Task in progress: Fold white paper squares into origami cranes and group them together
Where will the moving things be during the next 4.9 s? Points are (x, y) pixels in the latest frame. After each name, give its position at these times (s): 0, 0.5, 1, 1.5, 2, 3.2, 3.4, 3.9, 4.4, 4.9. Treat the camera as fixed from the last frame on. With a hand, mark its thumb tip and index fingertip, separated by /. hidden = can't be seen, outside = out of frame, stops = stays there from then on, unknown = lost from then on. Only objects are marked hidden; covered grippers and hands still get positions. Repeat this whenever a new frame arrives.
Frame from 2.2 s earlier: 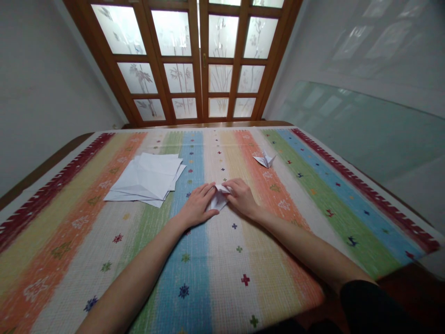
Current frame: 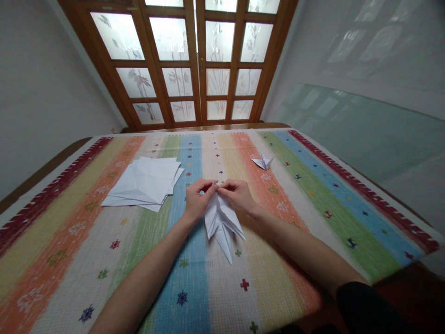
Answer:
partly folded white paper crane: (221, 217) (217, 216) (215, 203) (217, 208) (217, 207) (216, 204) (217, 202) (218, 205) (216, 205) (215, 204)
left hand: (217, 185)/(218, 186) (213, 182)/(213, 187) (208, 182)/(214, 184) (216, 211)/(219, 197) (218, 216)/(219, 195) (218, 219)/(212, 197) (214, 213)/(209, 205) (212, 211)/(212, 210) (208, 206)/(208, 208) (207, 200)/(204, 206)
right hand: (215, 189)/(217, 192) (220, 197)/(221, 201) (223, 198)/(221, 200) (222, 214)/(216, 213) (224, 239)/(214, 231) (224, 213)/(223, 214) (225, 215)/(221, 208) (231, 210)/(221, 207) (227, 208)/(220, 206) (221, 198)/(224, 202)

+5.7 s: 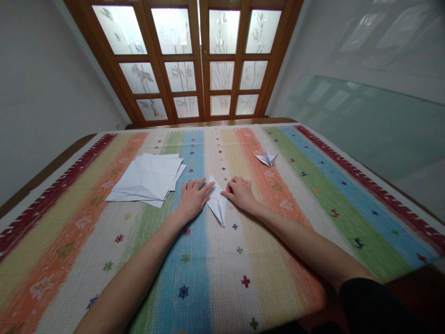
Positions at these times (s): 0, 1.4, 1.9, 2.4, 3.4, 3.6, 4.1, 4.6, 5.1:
partly folded white paper crane: (217, 199) (215, 186) (222, 198) (221, 197) (221, 197) (221, 198) (221, 195) (222, 197) (222, 202)
left hand: (209, 196)/(212, 189) (208, 187)/(209, 183) (214, 202)/(217, 202) (213, 197)/(212, 192) (212, 200)/(213, 204) (215, 204)/(214, 207) (229, 221)/(226, 200) (212, 209)/(219, 200) (216, 207)/(219, 204)
right hand: (221, 191)/(228, 194) (225, 183)/(221, 169) (231, 199)/(226, 201) (228, 196)/(227, 193) (229, 202)/(230, 206) (231, 203)/(228, 206) (236, 206)/(227, 203) (229, 196)/(229, 191) (226, 200)/(227, 197)

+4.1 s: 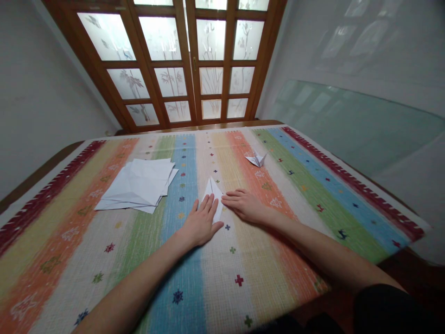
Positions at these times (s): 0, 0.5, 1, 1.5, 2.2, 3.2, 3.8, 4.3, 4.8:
partly folded white paper crane: (213, 198) (214, 199) (215, 204) (215, 193) (214, 198) (223, 203) (226, 202) (226, 201) (222, 197)
left hand: (222, 223)/(219, 202) (205, 212)/(212, 203) (208, 209)/(211, 206) (215, 208)/(212, 208) (205, 198)/(208, 201) (217, 211)/(219, 206) (219, 213)/(221, 204) (220, 215)/(218, 201) (216, 206)/(213, 208)
right hand: (229, 207)/(219, 205) (222, 198)/(221, 193) (219, 202)/(219, 198) (219, 198)/(223, 191) (220, 200)/(216, 202) (227, 196)/(225, 198) (228, 193)/(227, 195) (224, 193)/(225, 193) (227, 184)/(221, 183)

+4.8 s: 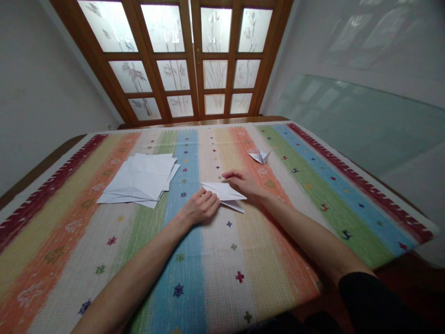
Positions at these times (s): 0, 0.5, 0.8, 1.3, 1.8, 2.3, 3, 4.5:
partly folded white paper crane: (224, 194) (216, 189) (215, 190) (217, 189) (216, 190) (218, 189) (219, 195) (219, 189)
left hand: (218, 202)/(214, 204) (222, 203)/(217, 202) (214, 201)/(216, 193) (213, 193)/(212, 195) (212, 192)/(209, 195) (217, 192)/(215, 195) (206, 194)/(211, 195) (217, 205)/(215, 199)
right hand: (229, 181)/(223, 180) (224, 197)/(225, 199) (220, 198)/(219, 195) (222, 192)/(223, 194) (222, 196)/(223, 195) (226, 194)/(227, 195) (231, 188)/(226, 184) (226, 193)/(223, 193)

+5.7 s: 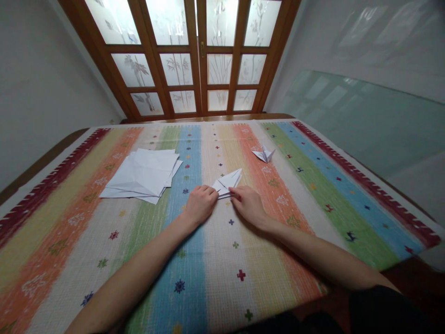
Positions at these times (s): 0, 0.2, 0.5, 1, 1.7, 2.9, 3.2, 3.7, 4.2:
left hand: (216, 198)/(216, 200) (215, 196)/(216, 198) (212, 195)/(212, 198) (210, 194)/(210, 197) (208, 191)/(203, 193) (224, 218)/(210, 194) (232, 217)/(221, 193) (231, 215)/(220, 194) (229, 216)/(218, 194)
right hand: (232, 197)/(226, 192) (228, 195)/(225, 193) (224, 198)/(225, 193) (225, 195)/(226, 199) (223, 189)/(226, 194) (230, 191)/(234, 185) (230, 192)/(230, 181) (224, 185)/(220, 181) (223, 184)/(220, 183)

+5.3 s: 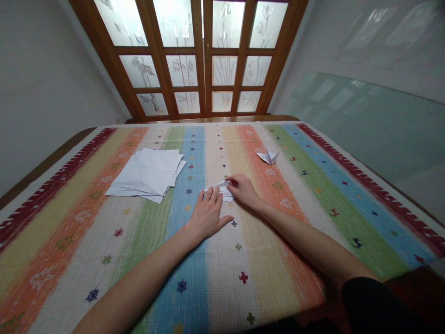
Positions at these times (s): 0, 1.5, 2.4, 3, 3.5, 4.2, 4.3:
left hand: (232, 217)/(223, 196) (231, 216)/(220, 194) (218, 196)/(214, 197) (215, 190)/(218, 191) (219, 203)/(217, 199) (216, 195)/(211, 196) (215, 195)/(209, 196)
right hand: (229, 186)/(224, 182) (236, 194)/(227, 191) (225, 188)/(228, 185) (227, 188)/(225, 193) (230, 202)/(225, 202) (229, 195)/(230, 198) (229, 195)/(230, 198)

